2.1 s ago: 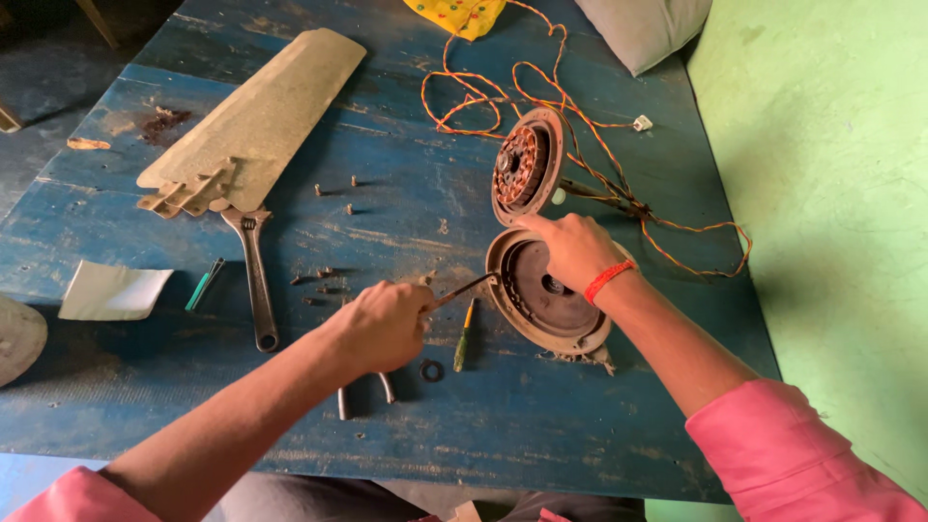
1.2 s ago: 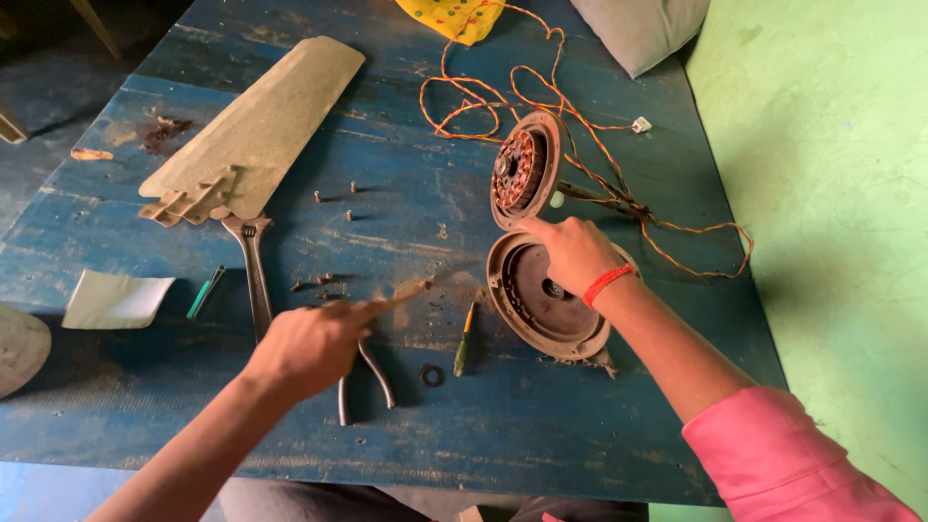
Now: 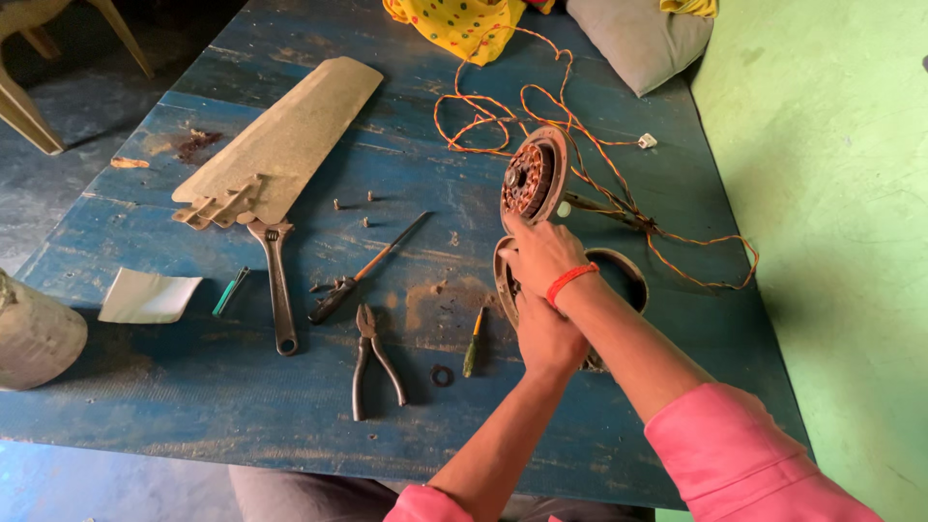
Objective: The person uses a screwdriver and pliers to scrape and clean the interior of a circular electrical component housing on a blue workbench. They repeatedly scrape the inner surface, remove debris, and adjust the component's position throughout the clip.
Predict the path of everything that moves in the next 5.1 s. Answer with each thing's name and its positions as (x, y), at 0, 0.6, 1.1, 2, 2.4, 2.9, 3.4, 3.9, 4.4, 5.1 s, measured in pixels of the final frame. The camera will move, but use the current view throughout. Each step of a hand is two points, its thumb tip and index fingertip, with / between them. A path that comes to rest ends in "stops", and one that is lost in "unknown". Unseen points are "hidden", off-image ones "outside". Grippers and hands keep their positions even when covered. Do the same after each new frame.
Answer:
round metal fan motor cover: (531, 287) (481, 291) (483, 284) (490, 274) (501, 279) (516, 279) (519, 278) stops
small green and yellow screwdriver: (474, 342) (474, 342) (474, 342) (474, 342) (474, 342) (474, 342) (472, 323) (459, 306) (459, 302) (456, 281)
left hand: (598, 299)/(547, 273) (466, 250)/(456, 261) (440, 250)/(437, 254) (456, 241)/(451, 243) (491, 234)/(502, 243) (471, 311)/(466, 309) (467, 334)/(459, 325) (449, 315)/(457, 298) (446, 315)/(455, 296) (447, 301)/(455, 282)
right hand: (505, 254)/(509, 223) (540, 301)/(533, 302) (534, 289)/(516, 304) (541, 283)/(535, 287) (511, 270)/(518, 235) (525, 251)/(529, 228) (512, 242)/(514, 222) stops

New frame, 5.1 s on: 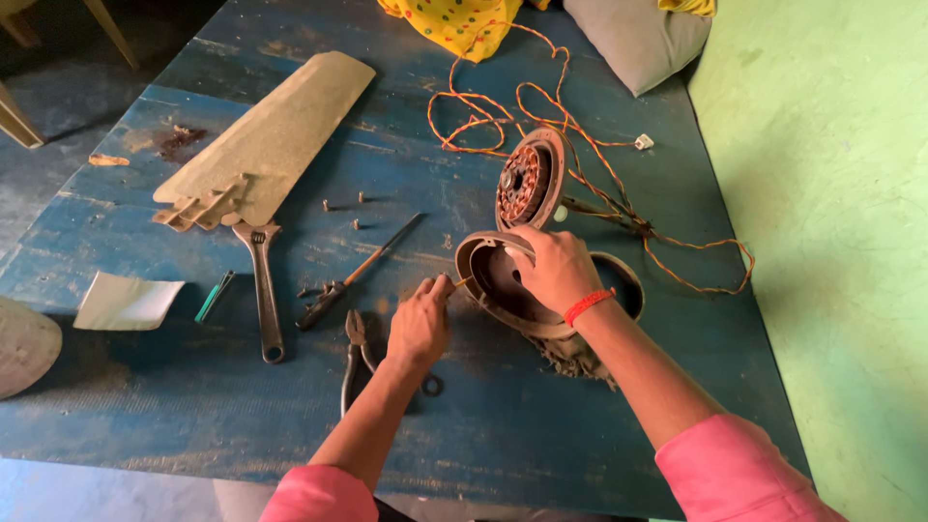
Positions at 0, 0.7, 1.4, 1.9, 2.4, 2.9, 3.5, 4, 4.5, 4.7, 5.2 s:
small green and yellow screwdriver: (450, 291) (452, 307) (447, 291) (449, 294) (451, 293) (452, 291) hidden hidden (428, 343) (441, 366) (471, 308)
left hand: (440, 312)/(448, 294) (435, 314)/(446, 301) (440, 311)/(448, 296) (446, 311)/(451, 294) (451, 304)/(453, 290) (452, 300)/(454, 287) (456, 296)/(465, 285) (453, 302)/(453, 302) (429, 345)/(428, 336) (443, 365)/(443, 352) (472, 316)/(467, 301)

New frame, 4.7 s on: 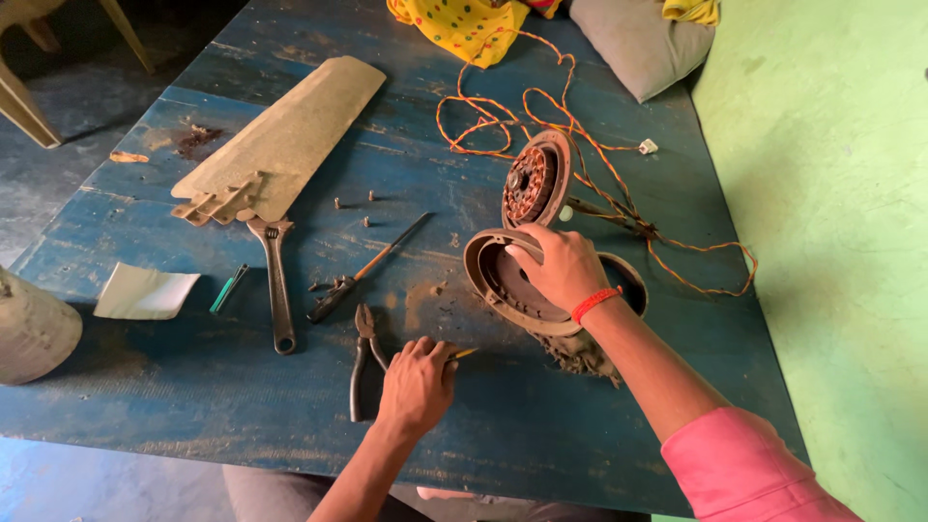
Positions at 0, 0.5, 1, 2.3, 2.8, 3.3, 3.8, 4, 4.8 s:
small green and yellow screwdriver: (450, 360) (480, 303) (483, 297) (496, 312) hidden hidden hidden hidden (478, 309)
left hand: (452, 358)/(451, 346) (481, 312)/(476, 297) (475, 314)/(479, 295) (500, 326)/(498, 311) (496, 310)/(500, 310) (496, 289)/(492, 286) (494, 304)/(509, 292) (491, 308)/(504, 287) (470, 322)/(466, 313)
right hand: (512, 247)/(518, 228) (508, 239)/(518, 227) (508, 233)/(518, 226) (508, 234)/(516, 228) (506, 235)/(515, 228) (509, 236)/(514, 229) (506, 238)/(512, 231) (501, 241)/(511, 233) (518, 228)/(514, 212)

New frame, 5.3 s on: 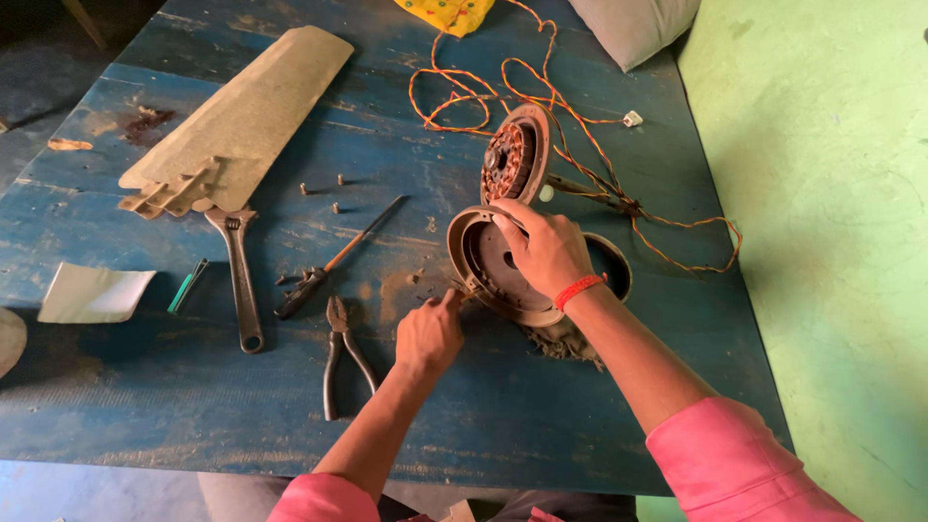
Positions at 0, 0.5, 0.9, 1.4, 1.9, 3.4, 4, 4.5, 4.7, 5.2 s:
round metal fan motor cover: (506, 265) (502, 272) (518, 271) (514, 275) (520, 273) (482, 243) stops
long screwdriver with black handle and orange sleeve: (338, 257) (338, 257) (338, 257) (338, 257) (341, 263) (393, 345) (434, 344) (447, 350) (445, 346) (394, 323)
small green and yellow screwdriver: (460, 300) (483, 325) (354, 322) (310, 317) hidden (299, 327) stops
left hand: (449, 314)/(455, 301) (476, 333)/(477, 318) (358, 328)/(347, 319) (323, 315)/(304, 299) (303, 300)/(301, 281) (387, 381)/(383, 353) (440, 401)/(428, 346) (452, 375)/(440, 350) (452, 387)/(437, 348) (367, 341)/(394, 314)
right hand: (499, 221)/(496, 204) (487, 226)/(484, 211) (511, 218)/(509, 207) (504, 221)/(506, 218) (506, 226)/(510, 207) (502, 213)/(474, 179) (489, 217)/(464, 178) stops

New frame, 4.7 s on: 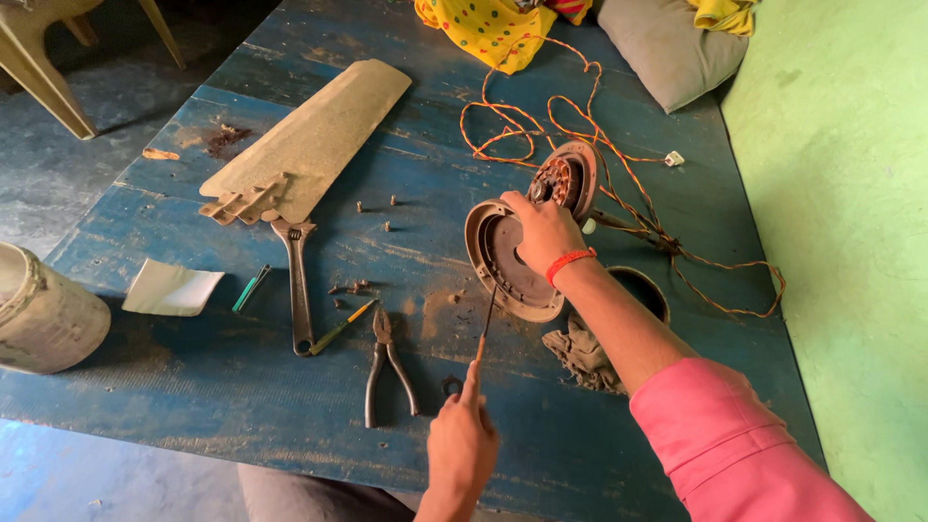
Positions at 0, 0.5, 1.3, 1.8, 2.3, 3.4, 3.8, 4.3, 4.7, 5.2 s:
long screwdriver with black handle and orange sleeve: (478, 357) (432, 330) (443, 339) (428, 322) (436, 337) (442, 331) (446, 335) (445, 334) (439, 330) (444, 325)
left hand: (481, 399)/(468, 359) (403, 347)/(429, 323) (399, 360)/(418, 344) (403, 354)/(410, 344) (427, 348)/(439, 332) (420, 376)/(438, 322) (428, 371)/(439, 327) (433, 359)/(446, 327) (416, 373)/(432, 324) (423, 360)/(429, 334)
right hand: (526, 237)/(504, 198) (528, 235)/(502, 200) (535, 237)/(510, 199) (534, 237)/(511, 198) (531, 235)/(508, 197) (542, 233)/(521, 193) (541, 231)/(521, 193) (544, 231)/(525, 192) (548, 230)/(529, 189) (547, 230)/(531, 188)

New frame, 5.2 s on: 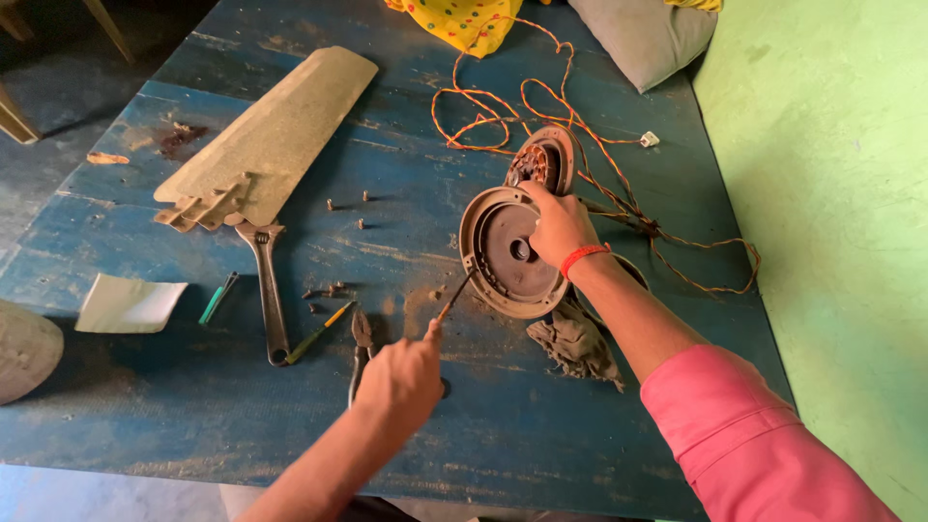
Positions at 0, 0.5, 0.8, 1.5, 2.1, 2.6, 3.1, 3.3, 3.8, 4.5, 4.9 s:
long screwdriver with black handle and orange sleeve: (435, 325) (428, 331) (429, 335) (414, 312) (409, 323) (401, 330) (413, 330) (415, 335) (417, 334) (415, 342) (440, 346)
left hand: (415, 361)/(420, 334) (415, 344)/(429, 325) (414, 354)/(427, 333) (391, 333)/(409, 312) (389, 340)/(403, 325) (393, 341)/(406, 325) (401, 348)/(411, 333) (402, 348)/(412, 335) (405, 347)/(416, 339) (410, 352)/(420, 341) (419, 357)/(432, 345)

